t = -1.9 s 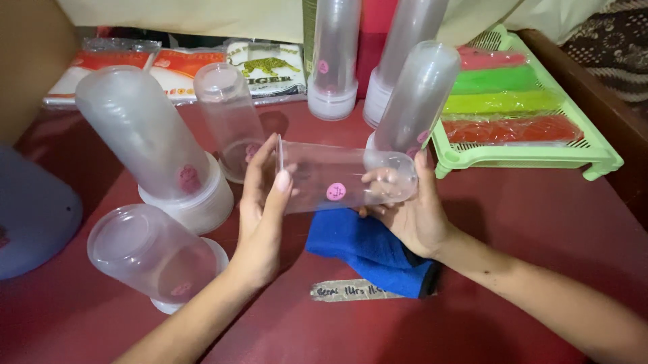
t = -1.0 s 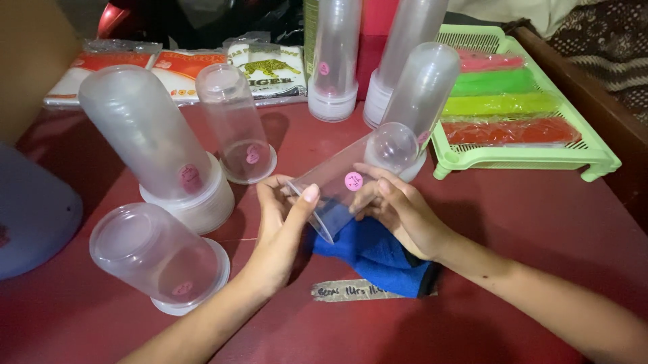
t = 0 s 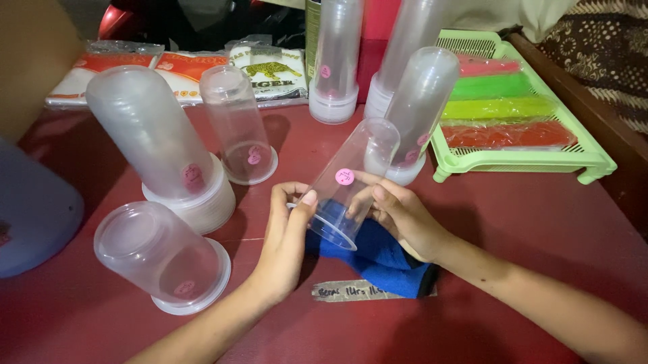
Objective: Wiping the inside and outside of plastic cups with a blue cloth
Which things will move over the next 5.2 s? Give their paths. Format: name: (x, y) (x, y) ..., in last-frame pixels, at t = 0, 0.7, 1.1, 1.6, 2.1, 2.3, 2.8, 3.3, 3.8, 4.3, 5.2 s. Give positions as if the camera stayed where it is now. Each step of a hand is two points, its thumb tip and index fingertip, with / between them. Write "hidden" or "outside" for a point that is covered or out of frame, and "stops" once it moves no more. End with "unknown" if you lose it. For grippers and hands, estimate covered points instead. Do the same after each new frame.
clear plastic cup with pink sticker: (347, 182) (350, 183) (350, 183) (359, 171) (348, 186) (330, 190) (348, 183) (358, 136) (254, 26) (209, 63) (231, 116)
left hand: (310, 196)/(310, 191) (316, 194)/(313, 188) (316, 194)/(315, 189) (307, 188)/(301, 165) (295, 181)/(291, 146) (295, 177)/(286, 137) (307, 181)/(287, 140) (310, 186)/(303, 154) (311, 199)/(295, 181) (305, 202)/(278, 184) (305, 208)/(282, 190)
right hand: (378, 189)/(353, 171) (384, 187)/(355, 176) (385, 186)/(357, 177) (373, 198)/(363, 161) (350, 228)/(369, 153) (353, 226)/(353, 166) (350, 250)/(370, 147) (355, 192)/(379, 129) (269, 66)/outside (230, 110)/(232, 54) (243, 148)/(236, 110)

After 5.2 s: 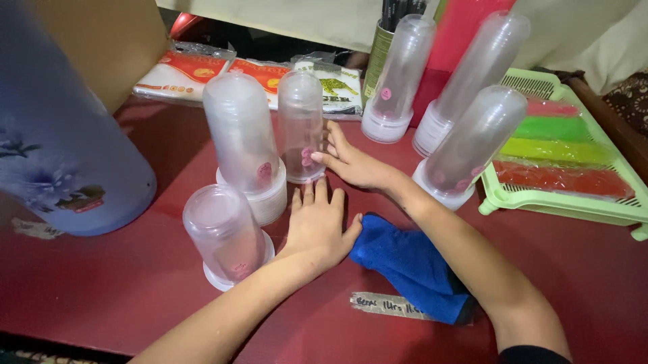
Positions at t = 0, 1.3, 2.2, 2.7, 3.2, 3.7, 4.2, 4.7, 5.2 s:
clear plastic cup with pink sticker: hidden hidden (487, 141) (471, 140) (483, 135) (485, 139) (475, 137) (617, 103) outside
stack of clear plastic cups: (466, 148) (466, 148) (466, 148) (473, 150) (481, 148) (485, 151) (477, 150) (486, 151) (476, 157)
left hand: (358, 219)/(337, 199) (353, 219)/(335, 195) (395, 227)/(389, 204) (460, 230)/(425, 164) (468, 202)/(436, 160) (476, 208)/(440, 163) (471, 209)/(437, 161) (465, 205)/(437, 162) (457, 200)/(434, 150)
right hand: (311, 156)/(309, 121) (312, 171)/(319, 129) (509, 128)/(601, 74) (459, 174)/(471, 137) (465, 142)/(475, 136) (468, 144)/(475, 136) (465, 143)/(464, 137) outside/(634, 73) outside/(616, 77)

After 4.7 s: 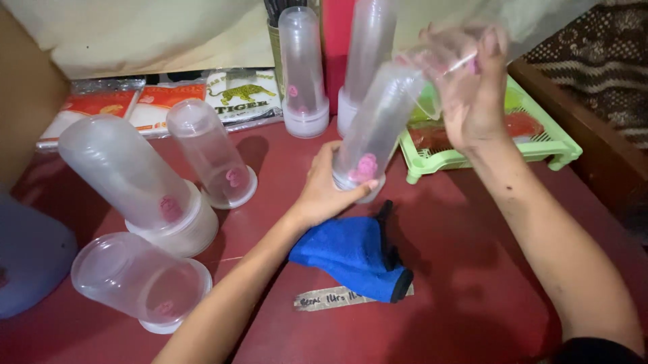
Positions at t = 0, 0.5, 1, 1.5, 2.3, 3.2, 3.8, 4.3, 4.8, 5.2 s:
clear plastic cup with pink sticker: (454, 63) (471, 53) (357, 119) (350, 158) (298, 198) (317, 214) (310, 215) (319, 238) (329, 241) (327, 236)
blue cloth: (349, 254) (349, 254) (349, 254) (349, 254) (369, 270) (395, 186) (378, 204) (350, 213) (354, 228) (343, 294)
stack of clear plastic cups: (376, 130) (375, 136) (386, 122) stops
left hand: (375, 186)/(346, 149) (373, 181)/(345, 137) (296, 109)/(318, 106) (327, 175)/(363, 113) (241, 165)/(302, 171) (306, 187)/(308, 175) (293, 173)/(310, 187) (299, 188)/(350, 197) (311, 191)/(340, 202) (317, 198)/(332, 201)
right hand: (482, 40)/(466, 30) (456, 75)/(442, 39) (361, 119)/(366, 95) (367, 123)/(344, 124) (327, 272)/(311, 238) (393, 168)/(401, 131) (362, 205)/(356, 180) (334, 245)/(326, 210) (347, 263)/(334, 229) (344, 294)/(321, 306)

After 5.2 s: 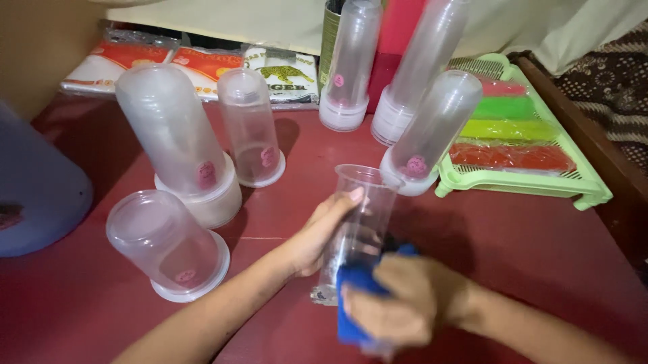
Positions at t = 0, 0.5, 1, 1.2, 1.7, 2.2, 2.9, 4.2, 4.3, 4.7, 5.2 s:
clear plastic cup with pink sticker: (355, 235) (358, 235) (368, 243) (352, 239) (356, 247) (351, 241) (352, 237) (347, 232) (349, 234) (346, 239) (350, 235)
blue cloth: (364, 295) (394, 226) (406, 214) (375, 252) (397, 222) (356, 305) (357, 311) (370, 263) (360, 292) (390, 226) (365, 318)
left hand: (360, 194)/(367, 200) (346, 183)/(364, 202) (366, 202)/(365, 203) (324, 174)/(378, 217) (346, 185)/(380, 220) (338, 181)/(375, 213) (344, 181)/(388, 235) (333, 176)/(363, 198) (338, 178)/(380, 223) (339, 178)/(370, 197) (337, 175)/(367, 197)
right hand: (373, 296)/(350, 303) (389, 255)/(381, 222) (397, 236)/(394, 206) (374, 287)/(358, 257) (381, 244)/(380, 212) (354, 356)/(339, 312) (353, 354)/(335, 318) (368, 295)/(346, 256) (362, 332)/(339, 296) (386, 255)/(370, 224) (366, 357)/(335, 322)

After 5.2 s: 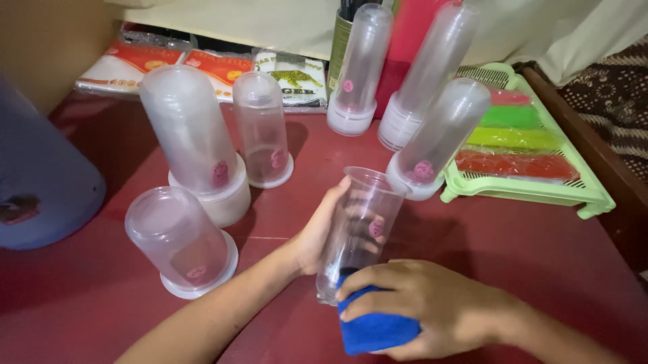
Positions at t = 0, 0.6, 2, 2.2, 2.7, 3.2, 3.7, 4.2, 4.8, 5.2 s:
clear plastic cup with pink sticker: (358, 236) (355, 244) (351, 245) (350, 244) (348, 247) (351, 253) (346, 229) (357, 228) (357, 229) (355, 216)
blue cloth: (375, 315) (395, 225) (394, 231) (395, 231) (396, 234) (394, 239) (378, 262) (369, 271) (367, 272) (374, 259)
left hand: (347, 176)/(375, 200) (345, 181)/(384, 199) (356, 181)/(391, 201) (351, 181)/(385, 192) (356, 185)/(363, 190) (355, 184)/(377, 198) (326, 174)/(348, 185) (352, 175)/(359, 192) (359, 180)/(370, 192) (336, 166)/(356, 179)
right hand: (375, 354)/(345, 319) (389, 255)/(377, 223) (389, 260)/(376, 228) (391, 259)/(378, 229) (390, 265)/(375, 234) (381, 257)/(372, 225) (378, 300)/(364, 262) (374, 308)/(353, 271) (358, 294)/(352, 272) (373, 300)/(360, 257)

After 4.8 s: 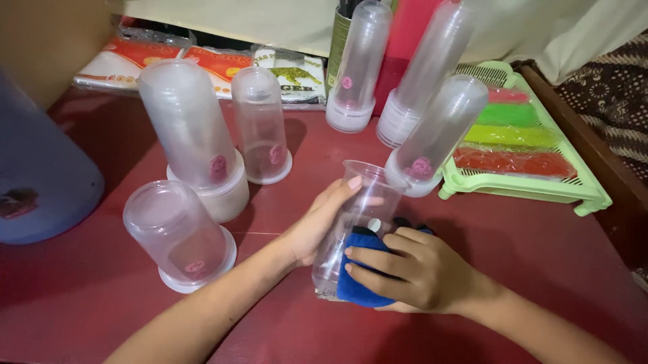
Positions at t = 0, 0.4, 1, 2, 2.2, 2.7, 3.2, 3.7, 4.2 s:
clear plastic cup with pink sticker: (356, 226) (355, 213) (358, 215) (363, 215) (362, 216) (368, 215) (362, 225) (371, 230) (376, 232)
blue cloth: (367, 269) (374, 256) (369, 267) (370, 269) (370, 270) (370, 268) (435, 220) (440, 216) (435, 218)
left hand: (358, 178)/(370, 189) (335, 164)/(355, 177) (334, 170)/(363, 185) (362, 180)/(372, 175) (366, 182)/(365, 176) (363, 179)/(369, 178) (353, 169)/(378, 187) (370, 205)/(382, 179) (390, 215)/(381, 173)
right hand: (357, 291)/(351, 269) (372, 297)/(359, 254) (357, 295)/(355, 267) (361, 276)/(354, 268) (357, 276)/(354, 269) (358, 290)/(355, 268) (458, 188)/(464, 159) (488, 221)/(450, 169) (444, 195)/(435, 166)

